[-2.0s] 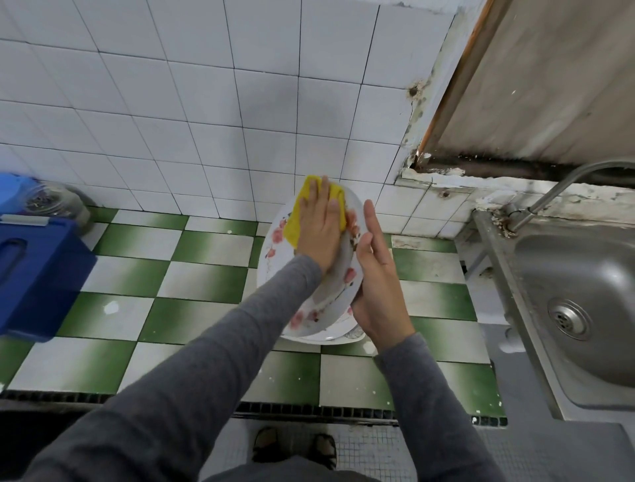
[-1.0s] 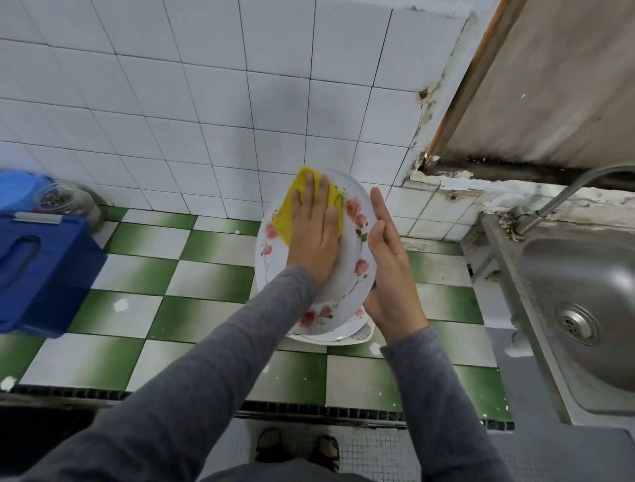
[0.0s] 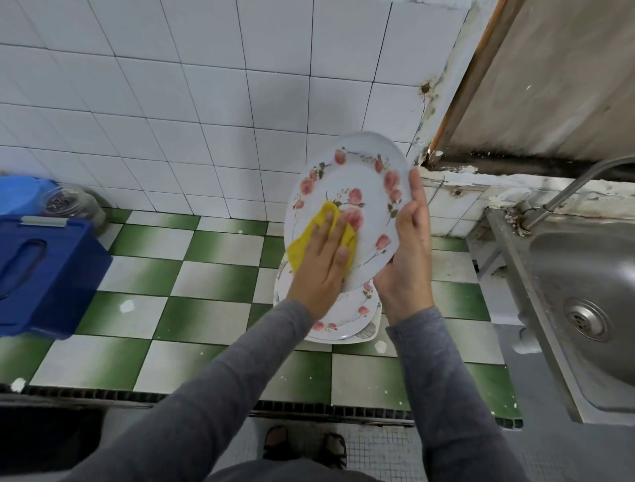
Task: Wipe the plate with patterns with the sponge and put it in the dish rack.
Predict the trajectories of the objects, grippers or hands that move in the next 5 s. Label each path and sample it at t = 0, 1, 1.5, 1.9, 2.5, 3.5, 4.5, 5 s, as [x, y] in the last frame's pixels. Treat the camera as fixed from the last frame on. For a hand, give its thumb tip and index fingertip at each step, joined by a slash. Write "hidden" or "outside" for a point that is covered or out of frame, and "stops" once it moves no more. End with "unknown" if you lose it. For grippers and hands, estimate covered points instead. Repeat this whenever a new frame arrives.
yellow sponge cloth: [322, 237] [294, 210] [309, 207] [289, 205] [339, 236] [283, 189] [296, 202] [319, 184]
round white plate with rose pattern: [348, 212] [314, 251] [314, 252] [341, 217] [333, 214] [329, 234] [342, 179] [317, 220]
left hand: [344, 244]/[340, 214] [307, 204]/[294, 179] [330, 213]/[321, 184] [312, 211]/[303, 180] [335, 247]/[358, 206] [294, 177]/[269, 156] [295, 204]/[286, 180] [339, 191]/[336, 158]
right hand: [406, 200]/[404, 172] [356, 218]/[348, 191] [362, 214]/[352, 191] [402, 194]/[397, 168] [388, 175]/[394, 163] [363, 214]/[358, 186] [396, 181]/[397, 152] [361, 191]/[352, 162]

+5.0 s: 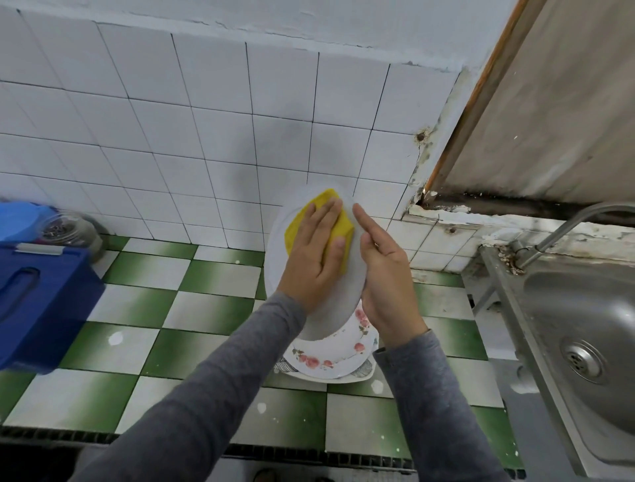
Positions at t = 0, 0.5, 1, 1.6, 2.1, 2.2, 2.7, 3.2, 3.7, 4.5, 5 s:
yellow sponge cloth: [319, 227] [303, 241] [321, 254] [272, 281] [360, 295] [396, 304] outside outside outside outside outside
round white plate with rose pattern: [316, 262] [346, 240] [354, 239] [348, 260] [466, 295] [511, 313] outside outside outside outside outside
left hand: [339, 234]/[336, 202] [312, 252]/[302, 222] [317, 268]/[343, 237] [299, 255]/[288, 222] [361, 262]/[375, 245] [397, 274]/[415, 261] outside outside outside outside outside
right hand: [360, 235]/[352, 208] [396, 237]/[397, 213] [393, 224]/[398, 210] [397, 286]/[408, 260] [530, 342]/[562, 313] [589, 374]/[634, 347] outside outside outside outside outside

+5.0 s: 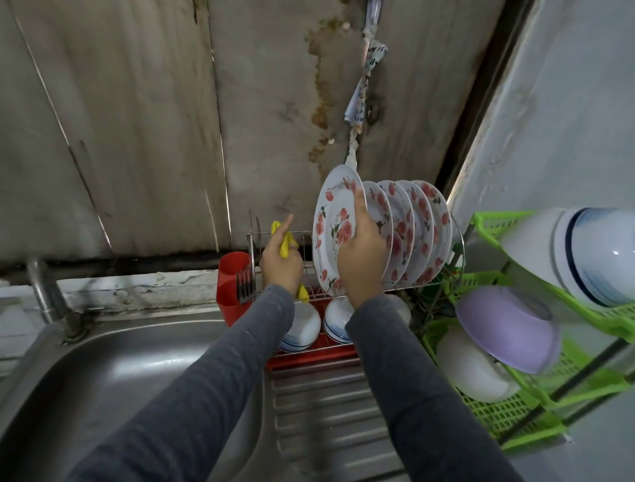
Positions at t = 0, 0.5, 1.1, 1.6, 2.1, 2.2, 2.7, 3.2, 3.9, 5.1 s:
yellow sponge cloth: [286, 248] [293, 251] [290, 404] outside outside outside outside outside outside outside
left hand: [292, 247]/[291, 214] [300, 249]/[298, 215] [288, 397]/[288, 361] outside outside outside outside outside outside outside
right hand: [353, 233]/[360, 188] [358, 229]/[371, 204] [333, 374]/[332, 360] outside outside outside outside outside outside outside

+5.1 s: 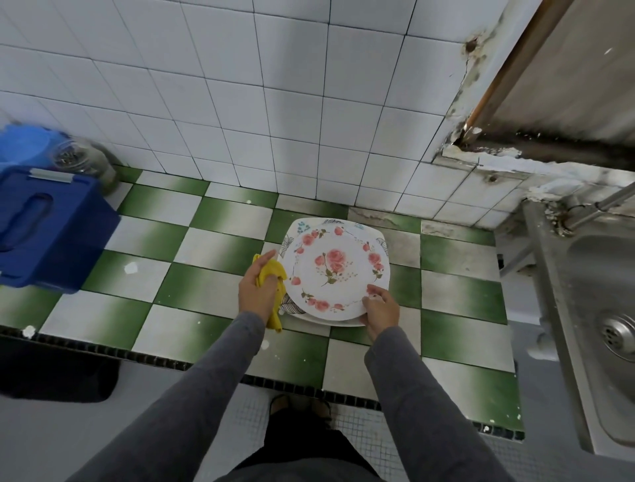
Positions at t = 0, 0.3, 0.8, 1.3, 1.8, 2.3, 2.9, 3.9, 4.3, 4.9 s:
yellow sponge cloth: [272, 283] [276, 277] [281, 271] [279, 257] [278, 249] [326, 233] [327, 176] [286, 158] [278, 191] [309, 161]
round white plate with rose pattern: [335, 270] [341, 271] [346, 267] [360, 248] [366, 236] [353, 227] [316, 207] [290, 227] [324, 198] [299, 209]
left hand: [273, 273]/[275, 250] [276, 266]/[276, 244] [275, 248]/[283, 237] [273, 234]/[278, 220] [272, 222]/[279, 207] [328, 194]/[323, 164] [361, 190]/[355, 150] [304, 152]/[295, 117] [299, 185]/[287, 158] [334, 172]/[329, 131]
right hand: [363, 303]/[364, 289] [374, 298]/[372, 277] [380, 279]/[385, 259] [396, 231]/[391, 213] [407, 209]/[399, 191] [397, 197]/[393, 173] [373, 177]/[362, 144] [336, 188]/[327, 154] [373, 177]/[369, 141] [351, 178]/[346, 142]

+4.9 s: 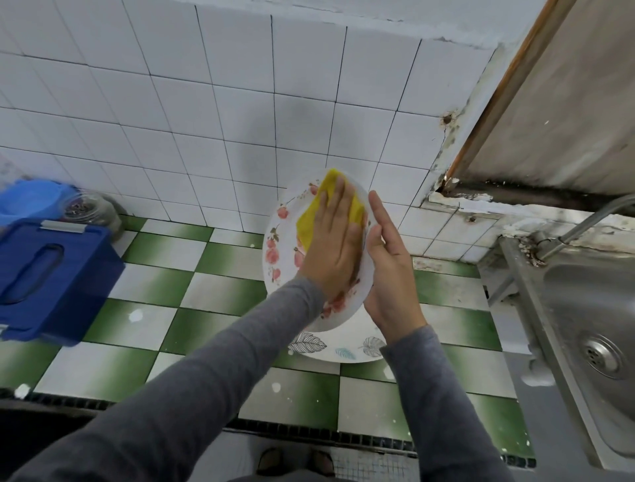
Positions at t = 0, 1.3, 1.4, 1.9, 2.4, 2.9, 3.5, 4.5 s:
yellow sponge cloth: [329, 210] [324, 221] [298, 214] [293, 216] [296, 227] [342, 259] [282, 244] [314, 192]
round white plate with rose pattern: [319, 250] [315, 263] [317, 269] [308, 270] [327, 263] [350, 226] [351, 251] [329, 239]
left hand: [354, 219]/[345, 185] [342, 231]/[336, 198] [321, 220]/[310, 190] [318, 215]/[302, 187] [325, 229]/[318, 202] [363, 284]/[384, 239] [308, 228]/[291, 185] [328, 179]/[326, 159]
right hand: [371, 224]/[366, 195] [371, 235]/[365, 210] [372, 237]/[366, 214] [359, 238]/[350, 214] [384, 239]/[379, 217] [412, 220]/[418, 198] [408, 247]/[411, 228] [359, 225]/[361, 191]

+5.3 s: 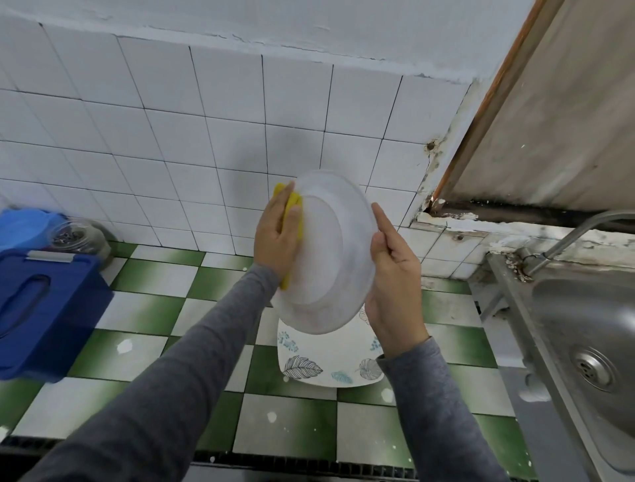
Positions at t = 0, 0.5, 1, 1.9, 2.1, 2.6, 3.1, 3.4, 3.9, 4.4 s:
yellow sponge cloth: [290, 227] [321, 242] [307, 224] [330, 272] [333, 267] [273, 264] [289, 273] [367, 287] outside outside
round white plate with rose pattern: [322, 252] [332, 225] [312, 275] [345, 253] [344, 253] [342, 259] [372, 274] [474, 312] outside outside
left hand: [294, 206]/[292, 184] [345, 260]/[348, 228] [322, 216]/[324, 192] [357, 300]/[370, 262] [336, 283]/[377, 273] [294, 247]/[280, 214] [308, 246]/[295, 221] [378, 267]/[377, 232] outside outside
right hand: [373, 234]/[373, 208] [384, 233]/[392, 208] [354, 246]/[349, 225] [407, 255]/[407, 241] [401, 250]/[405, 242] [385, 270]/[393, 251] [421, 291]/[431, 266] [537, 340]/[555, 312] outside unknown

